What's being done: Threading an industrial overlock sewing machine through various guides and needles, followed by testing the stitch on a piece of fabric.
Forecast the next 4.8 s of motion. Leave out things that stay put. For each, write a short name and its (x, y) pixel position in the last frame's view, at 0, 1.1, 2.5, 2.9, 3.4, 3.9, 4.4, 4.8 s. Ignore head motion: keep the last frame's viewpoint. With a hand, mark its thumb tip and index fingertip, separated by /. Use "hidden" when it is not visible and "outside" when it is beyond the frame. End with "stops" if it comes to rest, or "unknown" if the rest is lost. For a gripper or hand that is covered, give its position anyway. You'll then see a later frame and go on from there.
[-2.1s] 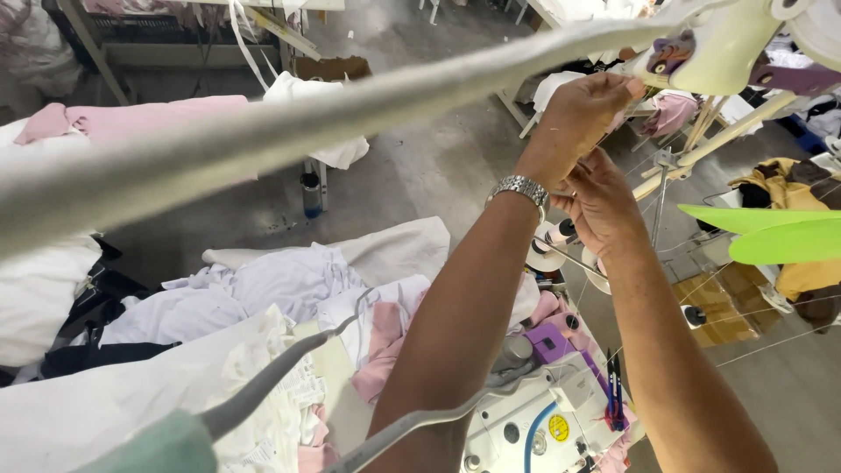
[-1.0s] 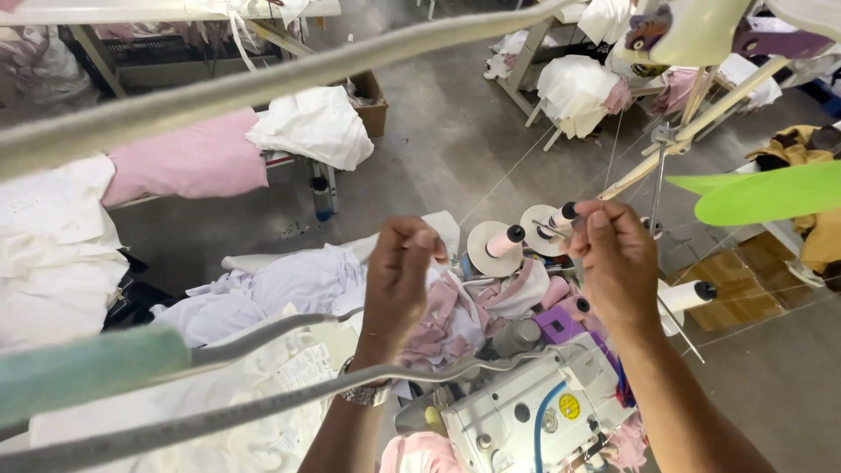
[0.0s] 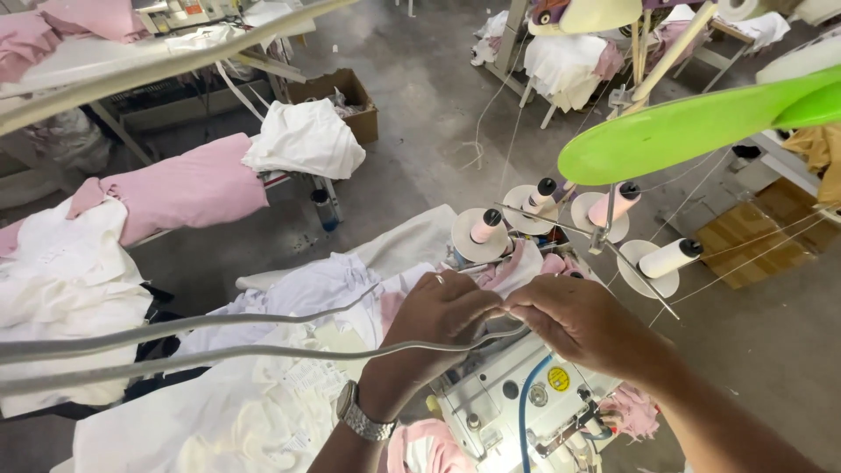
thin pale sewing thread: (506, 310) (483, 207) (474, 213) (478, 212) (473, 206) (466, 195) (484, 163) (480, 164)
left hand: (492, 311)/(499, 304) (430, 255)/(443, 263) (450, 242)/(451, 228) (477, 230)/(482, 225) (467, 219)/(459, 188) (448, 196)/(454, 198) (475, 177)/(486, 177) (485, 162)/(487, 164)
right hand: (520, 317)/(508, 308) (538, 164)/(527, 168) (502, 206)/(492, 205) (486, 203)/(476, 199) (482, 204)/(478, 215) (488, 189)/(485, 198) (497, 156)/(492, 163) (494, 169)/(486, 166)

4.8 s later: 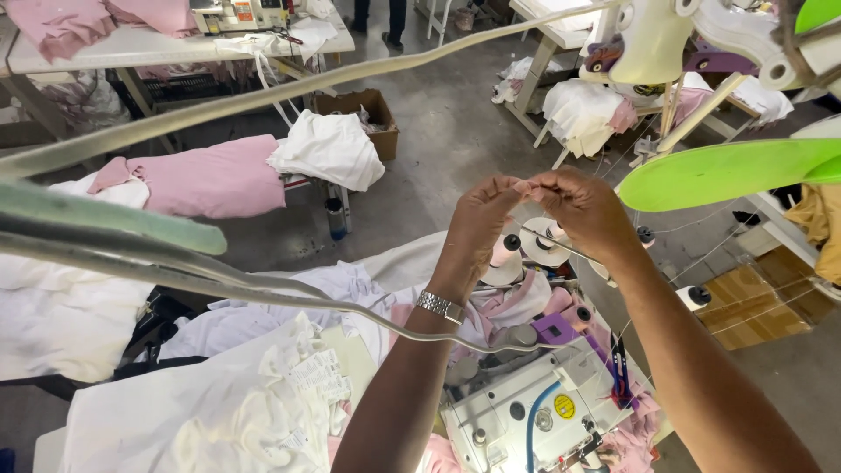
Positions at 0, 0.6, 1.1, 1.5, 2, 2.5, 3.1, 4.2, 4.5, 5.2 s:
thin pale sewing thread: (523, 187) (531, 181) (535, 183) (540, 188) (546, 167) (598, 114) (590, 108) (515, 273) (449, 299) (500, 246)
left hand: (529, 184)/(528, 188) (524, 171)/(526, 172) (528, 191)/(528, 167) (527, 189)/(515, 172) (535, 118)/(534, 106) (598, 89)/(593, 79) (577, 82)/(581, 78) (463, 357)/(467, 366) (385, 369)/(390, 366) (470, 289)/(472, 293)
right hand: (536, 192)/(528, 189) (538, 190)/(539, 187) (548, 187)/(544, 188) (557, 184)/(553, 184) (559, 186)/(554, 184) (562, 203)/(549, 199) (554, 189)/(536, 178) (572, 202)/(551, 184) (508, 246)/(503, 254) (507, 272)/(490, 255)

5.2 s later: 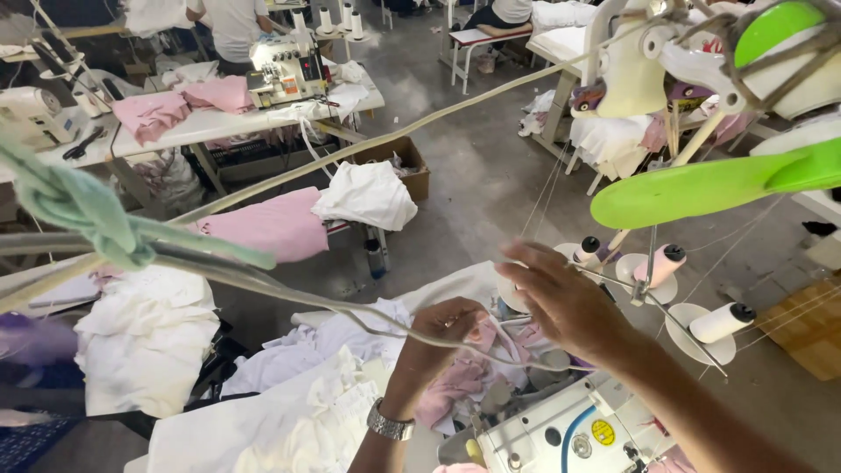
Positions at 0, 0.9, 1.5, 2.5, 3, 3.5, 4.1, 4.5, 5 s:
thin pale sewing thread: (506, 269) (517, 268) (538, 293) (557, 289) (553, 295) (554, 287) (553, 256) (547, 256) (543, 255)
left hand: (482, 311)/(485, 315) (484, 272)/(486, 272) (536, 307)/(535, 288) (563, 314)/(552, 278) (546, 292)/(548, 302) (537, 283)/(543, 315) (540, 269)/(538, 259) stops
right hand: (514, 293)/(496, 278) (540, 276)/(533, 284) (550, 289)/(542, 298) (570, 289)/(559, 260) (563, 298)/(550, 278) (575, 283)/(566, 282) (571, 255)/(550, 250) (564, 253)/(548, 251) (562, 254)/(549, 253)

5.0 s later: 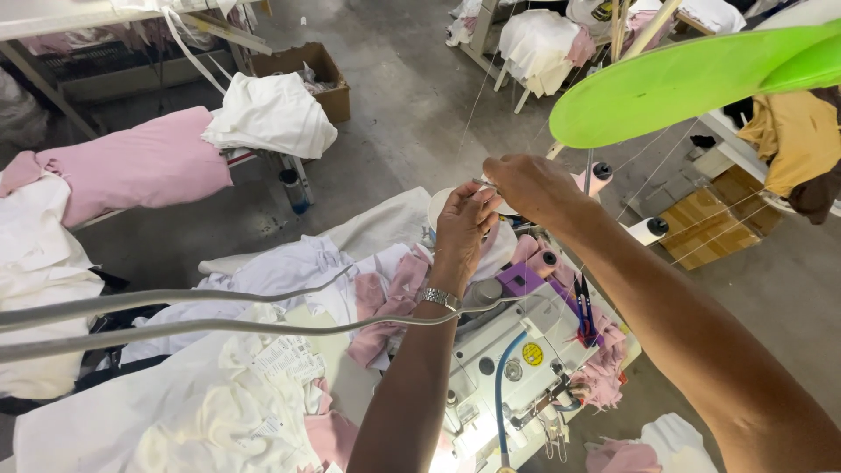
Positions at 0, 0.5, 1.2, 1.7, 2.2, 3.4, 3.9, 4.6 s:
thin pale sewing thread: (482, 180) (484, 179) (470, 344) (476, 379) (514, 409) (493, 276) (502, 447) (539, 442)
left hand: (481, 192)/(479, 183) (490, 185)/(487, 185) (439, 338)/(439, 335) (476, 390)/(478, 392) (512, 417)/(515, 424) (484, 289)/(468, 277) outside (532, 449)/(525, 442)
right hand: (503, 178)/(488, 177) (495, 173)/(488, 182) (518, 357)/(507, 356) (499, 387)/(480, 372) (517, 406)/(517, 404) (520, 279)/(515, 277) (563, 409)/(540, 409) (563, 452)/(563, 450)

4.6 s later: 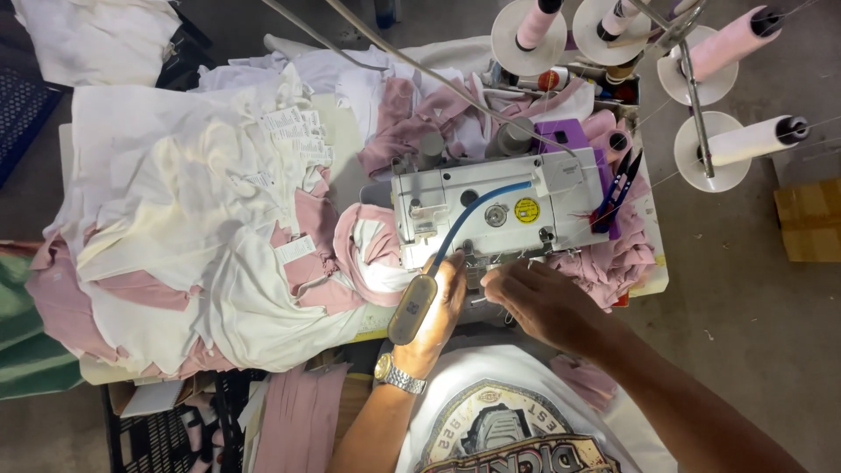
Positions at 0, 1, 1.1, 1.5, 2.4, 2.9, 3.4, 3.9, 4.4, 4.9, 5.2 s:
thin pale sewing thread: (476, 282) (465, 303) (463, 300) (456, 300) (449, 293) (447, 293) (452, 273) stops
left hand: (466, 285)/(463, 279) (453, 304)/(461, 301) (457, 297)/(463, 308) (456, 310)/(451, 324) (440, 307)/(434, 300) (426, 308)/(426, 300) (449, 278)/(453, 277) (444, 284)/(445, 280) (444, 303)/(441, 295) (450, 289)/(443, 288) (453, 297)/(455, 294)
right hand: (493, 300)/(494, 299) (462, 356)/(459, 369) (468, 350)/(464, 356) (472, 295)/(471, 296) (472, 288)/(477, 292) (468, 279)/(475, 282) (461, 273)/(466, 275) (462, 276)/(471, 280) (468, 278)/(474, 279) stops

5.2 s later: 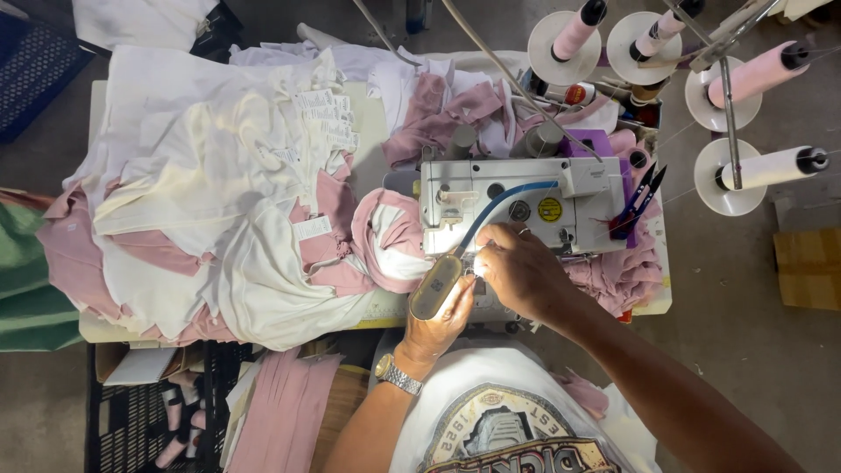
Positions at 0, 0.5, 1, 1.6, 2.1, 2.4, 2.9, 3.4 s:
thin pale sewing thread: (473, 269) (471, 267) (472, 269) (473, 269) (468, 289) (374, 325) (475, 273) (476, 298)
left hand: (474, 284)/(477, 282) (465, 274)/(469, 273) (461, 278)/(463, 269) (471, 274)/(464, 271) (444, 321)/(449, 298) (308, 362)/(310, 367) (471, 286)/(465, 268) (467, 334)/(473, 341)
right hand: (487, 272)/(491, 274) (487, 271)/(489, 272) (487, 271)/(491, 273) (484, 270)/(488, 271) (489, 269)/(492, 273) (491, 268)/(493, 274) (492, 265)/(495, 270) (505, 257)/(501, 268)

